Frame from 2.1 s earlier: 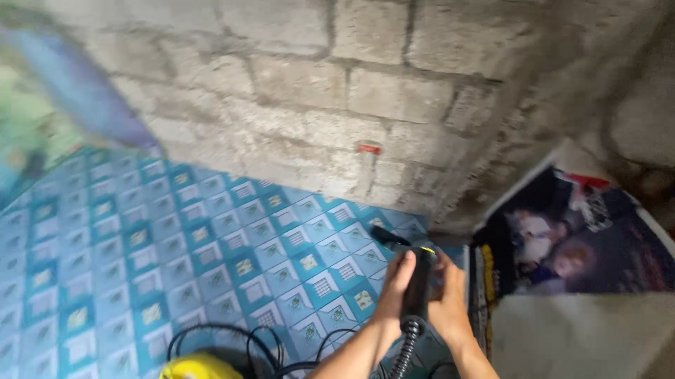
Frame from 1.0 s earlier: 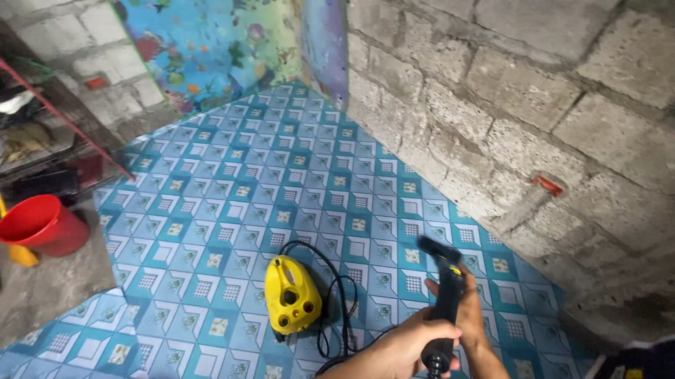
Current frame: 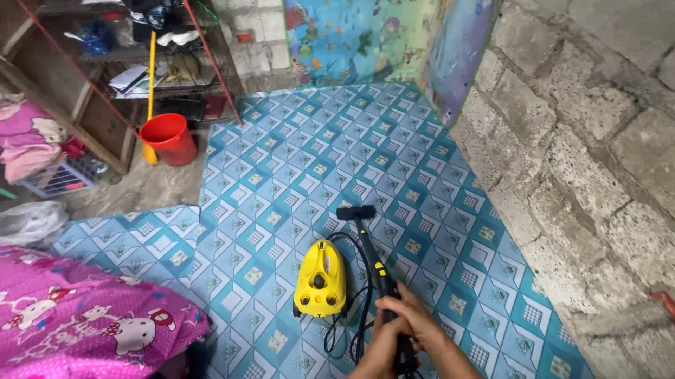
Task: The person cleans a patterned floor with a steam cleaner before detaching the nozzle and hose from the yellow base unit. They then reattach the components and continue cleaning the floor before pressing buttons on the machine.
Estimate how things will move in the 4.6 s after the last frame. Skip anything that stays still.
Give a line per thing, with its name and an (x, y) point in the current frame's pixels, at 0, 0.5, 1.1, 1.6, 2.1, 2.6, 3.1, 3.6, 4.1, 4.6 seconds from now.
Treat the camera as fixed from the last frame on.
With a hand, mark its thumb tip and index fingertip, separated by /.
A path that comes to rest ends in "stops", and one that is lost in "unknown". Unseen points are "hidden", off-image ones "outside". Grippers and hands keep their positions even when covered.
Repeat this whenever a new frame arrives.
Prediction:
black steam cleaner wand with floor nozzle: (377, 265) (362, 251) (320, 193) (319, 186) (317, 185) (307, 200) (266, 231) (222, 219) (166, 191) (154, 186)
left hand: (408, 324)/(401, 308) (389, 308)/(373, 291) (335, 232)/(325, 222) (335, 230)/(322, 219) (335, 225)/(317, 217) (339, 240)/(315, 231) (308, 268)/(283, 263) (239, 263)/(225, 251) (163, 236)/(157, 209) (120, 193)/(130, 177)
right hand: (382, 302)/(381, 290) (365, 286)/(363, 271) (319, 213)/(320, 215) (312, 206)/(326, 204) (315, 214)/(323, 203) (313, 228)/(314, 218) (277, 259)/(276, 252) (223, 245)/(229, 244) (184, 217)/(190, 173) (186, 187)/(179, 162)

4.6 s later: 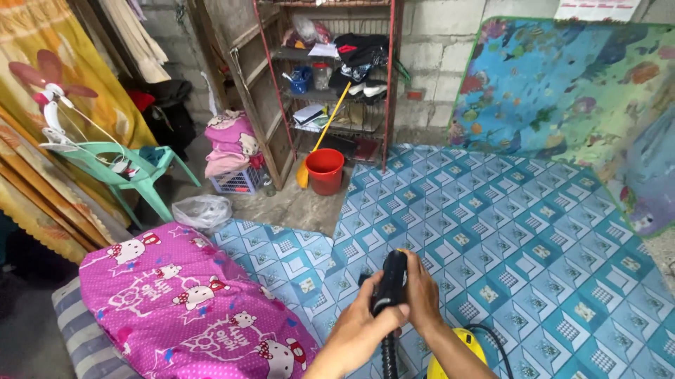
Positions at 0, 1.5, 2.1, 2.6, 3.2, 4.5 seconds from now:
black steam cleaner wand with floor nozzle: (391, 282) (405, 270) (404, 270) stops
left hand: (401, 311)/(381, 272) (438, 241)/(430, 223) (430, 233)/(426, 219) (424, 232)/(420, 219) stops
right hand: (401, 278)/(404, 251) (405, 242)/(413, 226) (406, 235)/(415, 225) stops

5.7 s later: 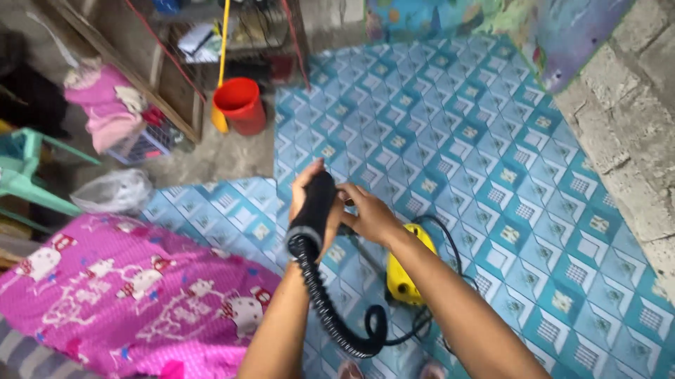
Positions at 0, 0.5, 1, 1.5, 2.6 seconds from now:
black steam cleaner wand with floor nozzle: (322, 205) (395, 300) (392, 311) (379, 280) (353, 281)
left hand: (340, 191)/(319, 167) (411, 285)/(385, 255) (405, 309)/(408, 331) (398, 313)/(385, 313) (371, 334)/(357, 331)
right hand: (341, 210)/(339, 187) (391, 258)/(387, 264) (398, 309)/(394, 308) (442, 274)/(440, 267) (416, 252)/(417, 244)

